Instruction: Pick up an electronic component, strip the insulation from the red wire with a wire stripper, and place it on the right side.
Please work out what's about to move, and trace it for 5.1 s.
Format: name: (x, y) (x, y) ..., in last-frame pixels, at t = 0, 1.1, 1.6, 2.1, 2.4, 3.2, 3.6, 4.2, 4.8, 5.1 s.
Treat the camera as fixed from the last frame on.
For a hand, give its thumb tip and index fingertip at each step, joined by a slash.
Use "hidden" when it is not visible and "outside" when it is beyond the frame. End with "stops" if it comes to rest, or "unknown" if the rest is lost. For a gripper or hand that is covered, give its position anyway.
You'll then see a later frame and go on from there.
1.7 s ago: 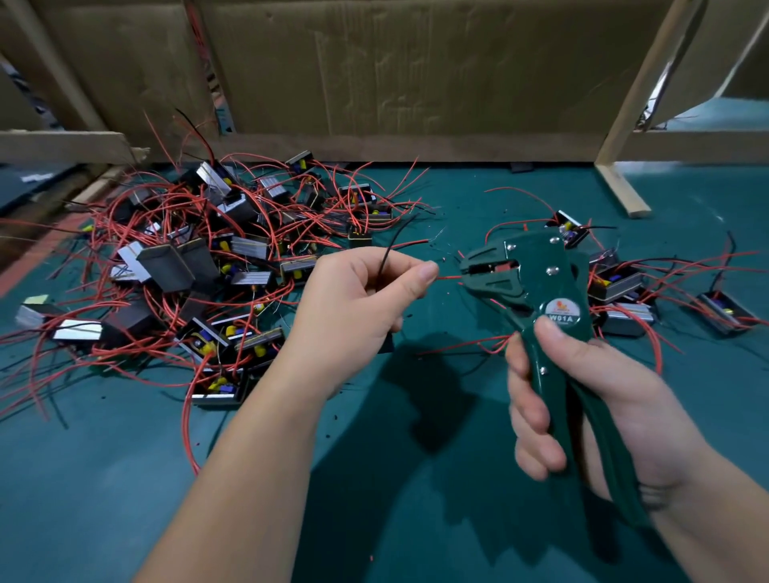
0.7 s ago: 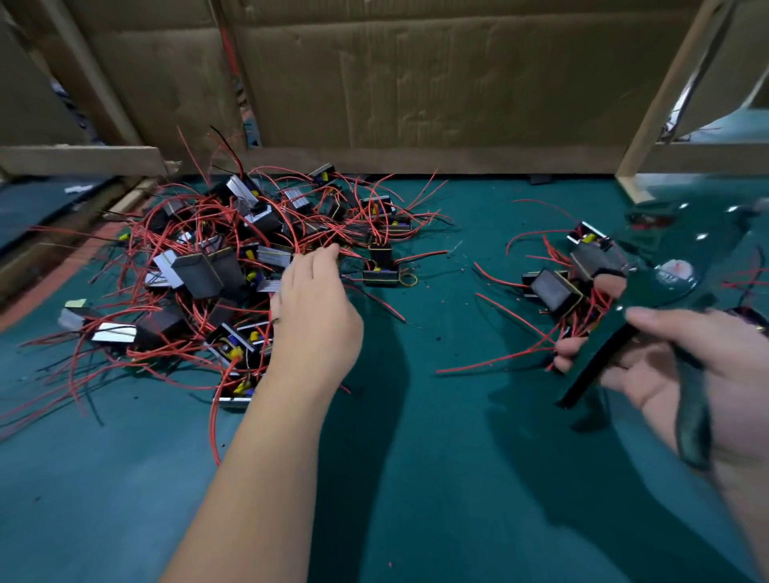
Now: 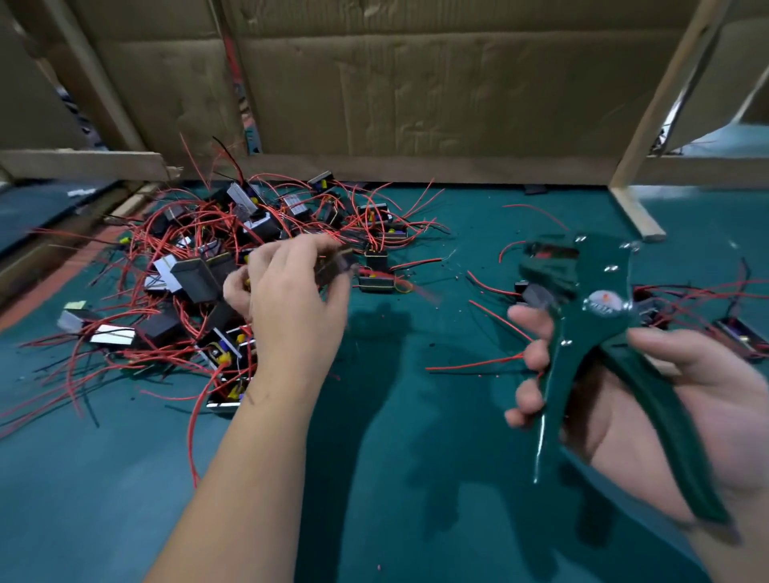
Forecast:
green wire stripper: (597, 322) (596, 319) (572, 324) (572, 334) (550, 343) (551, 341) (530, 351) (575, 335) (519, 357) (581, 325)
black component with red and black wires: (334, 266) hidden hidden hidden hidden (382, 326) (395, 331) (409, 337) (440, 326) (549, 292)
left hand: (338, 264)/(336, 245) (468, 306)/(488, 344) (448, 273)/(472, 268) (418, 262)/(439, 285) (417, 263)/(437, 281) (389, 252)/(416, 266) (405, 257)/(432, 274) (415, 266)/(439, 283) (413, 262)/(439, 284) (348, 295)/(371, 256)
right hand: (582, 331)/(502, 327) (585, 389)/(498, 308) (565, 404)/(488, 313) (536, 387)/(475, 342) (554, 405)/(479, 361) (514, 366)/(482, 359) (519, 412)/(461, 372) (560, 330)/(514, 353) (509, 431)/(447, 357) (515, 377)/(532, 338)

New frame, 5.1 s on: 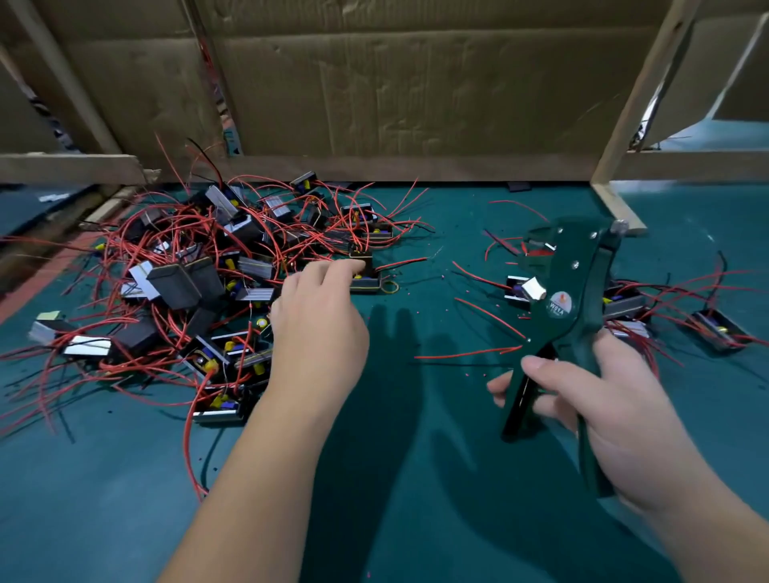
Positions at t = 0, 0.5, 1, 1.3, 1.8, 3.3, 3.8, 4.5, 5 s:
green wire stripper: (565, 322) (569, 326) (593, 317) (605, 310) (584, 320) (539, 353) (517, 355) (511, 366) (541, 340)
black component with red and black wires: (365, 284) (367, 294) (368, 302) (365, 275) (444, 386) hidden hidden hidden (407, 337)
left hand: (332, 298)/(355, 257) (368, 312)/(382, 281) (385, 306)/(363, 282) (384, 264)/(387, 244) (485, 325)/(484, 377) (429, 287)/(426, 303) (421, 278)/(407, 314) (419, 280)/(392, 317) (393, 254)/(406, 284)
right hand: (501, 377)/(517, 337) (531, 364)/(531, 314) (557, 354)/(543, 337) (559, 349)/(546, 302) (592, 389)/(478, 334) (535, 381)/(495, 409) (535, 391)/(462, 389) (510, 399)/(462, 409) (540, 396)/(464, 355)

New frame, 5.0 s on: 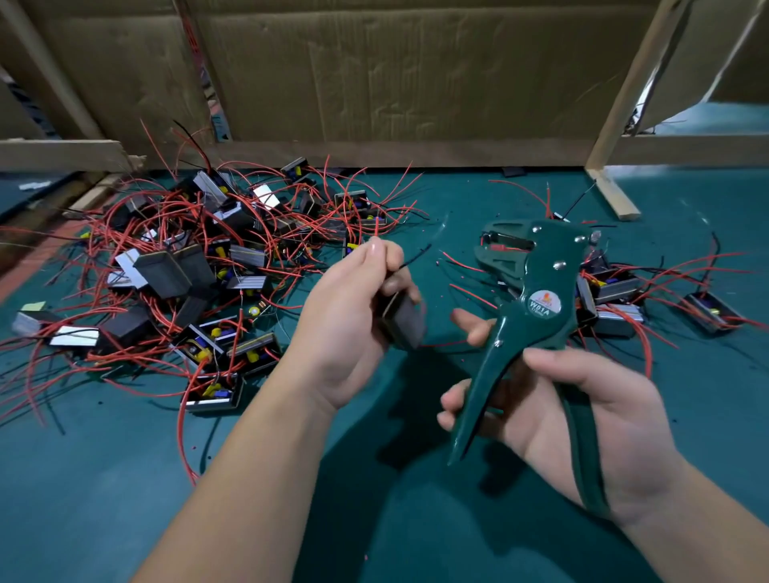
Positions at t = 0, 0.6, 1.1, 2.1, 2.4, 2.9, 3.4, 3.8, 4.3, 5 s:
green wire stripper: (538, 321) (492, 371) (591, 293) (585, 307) (581, 304) (577, 304) (579, 304) (586, 306) (589, 298) (598, 294)
black component with red and black wires: (402, 320) (403, 322) (532, 269) stops
small bare circuit board with wires: hidden hidden hidden (355, 231) (342, 223) (365, 410) stops
black component with red and black wires: hidden hidden hidden hidden hidden (320, 310) (263, 210) (420, 265) (419, 301) (413, 313)
left hand: (387, 238)/(401, 268) (383, 234)/(397, 253) (297, 290)/(289, 280) (379, 239)/(353, 200) (335, 215)/(321, 200) (300, 300)/(308, 253) (275, 205)/(264, 209) (428, 269)/(432, 264) (444, 256)/(459, 277) (476, 316)/(474, 315)
right hand: (538, 376)/(460, 338) (496, 435)/(424, 385) (549, 336)/(543, 305) (557, 366)/(510, 283) (588, 369)/(486, 292) (581, 360)/(488, 288) (581, 363)/(488, 288) (593, 355)/(482, 286) (622, 335)/(488, 284) (614, 350)/(490, 280)

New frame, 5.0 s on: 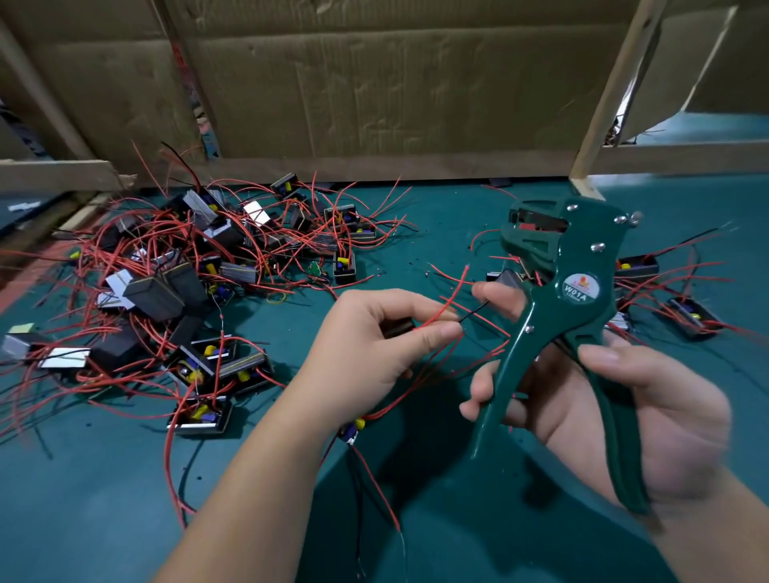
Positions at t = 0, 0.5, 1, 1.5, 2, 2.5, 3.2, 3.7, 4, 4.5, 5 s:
green wire stripper: (574, 307) (522, 329) (522, 345) (552, 318) (516, 346) (525, 338) (595, 292) (594, 298) (605, 294) (622, 296) (545, 345)
small bare circuit board with wires: (352, 430) (352, 430) (352, 430) (352, 430) (352, 430) (352, 430) (352, 430) (368, 435) (373, 227) (377, 196) (377, 196)
black component with red and black wires: (398, 328) (331, 297) (338, 300) (359, 321) (343, 298) (414, 297) (508, 296) (508, 296) (508, 296) (508, 296) hidden
black component with red and black wires: (344, 269) (344, 269) (344, 269) (344, 269) (344, 269) (344, 269) (344, 269) (344, 269) (344, 269) (344, 269) (357, 259)
left hand: (461, 329)/(460, 328) (387, 289)/(401, 265) (392, 295)/(405, 291) (375, 262)/(384, 327) (397, 288)/(382, 313) (388, 280)/(404, 309) (359, 381)/(395, 309) (383, 426)/(402, 392) (376, 203)/(382, 197) (332, 216)/(347, 179) (357, 252)/(363, 248)
right hand: (588, 362)/(473, 293) (550, 365)/(450, 352) (517, 346)/(485, 377) (546, 318)/(466, 320) (523, 338)/(446, 370) (534, 356)/(468, 365) (542, 344)/(543, 302) (546, 334)/(553, 314) (561, 334)/(559, 300) (575, 339)/(579, 293) (579, 398)/(445, 321)

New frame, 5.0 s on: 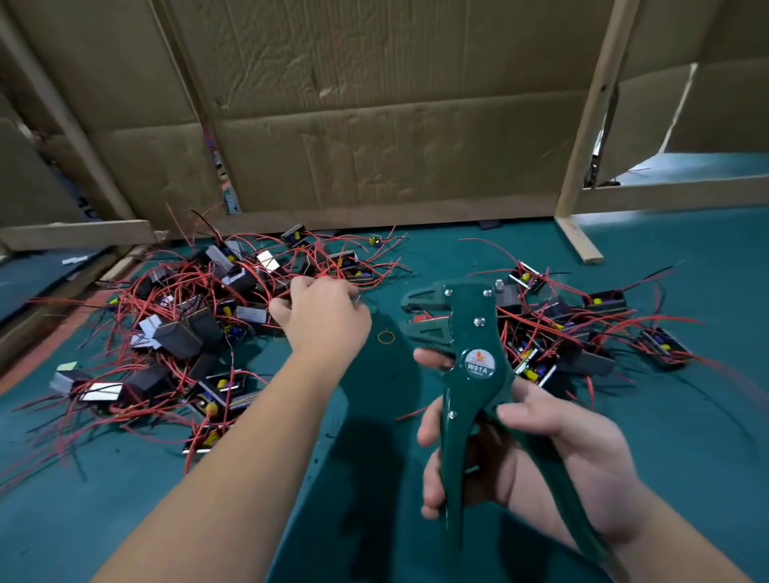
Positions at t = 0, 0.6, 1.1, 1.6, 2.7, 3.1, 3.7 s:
green wire stripper: (477, 376) (486, 366) (505, 350) (478, 366) (484, 360) (477, 363) (469, 390)
black component with red and black wires: (351, 301) (386, 347) (425, 380) (383, 369) (385, 428) (356, 402) (361, 407)
left hand: (351, 294)/(358, 290) (356, 322)/(353, 305) (404, 372)/(425, 354) (369, 337)/(377, 338) (402, 339)/(414, 356) (366, 318)/(374, 329) (381, 325)/(385, 332)
right hand: (491, 418)/(406, 357) (507, 400)/(421, 346) (512, 395)/(447, 319) (477, 409)/(420, 343) (492, 404)/(425, 337) (490, 408)/(429, 352) (427, 425)/(422, 419)

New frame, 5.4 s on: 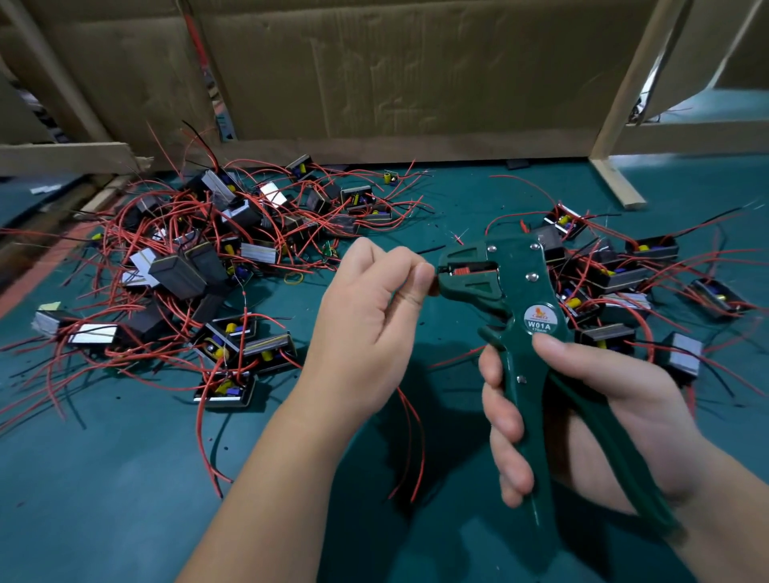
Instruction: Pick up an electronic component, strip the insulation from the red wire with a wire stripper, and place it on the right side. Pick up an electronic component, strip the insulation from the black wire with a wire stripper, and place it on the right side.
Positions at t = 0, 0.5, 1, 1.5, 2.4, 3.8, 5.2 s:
green wire stripper: hidden (495, 360) (582, 292) (629, 299) (560, 293) (593, 287) (576, 295)
black component with red and black wires: hidden (415, 350) (500, 250) (529, 287) hidden hidden hidden
black component with red and black wires: (268, 351) (268, 351) (268, 351) (294, 338) (337, 315) (415, 294) (402, 313)

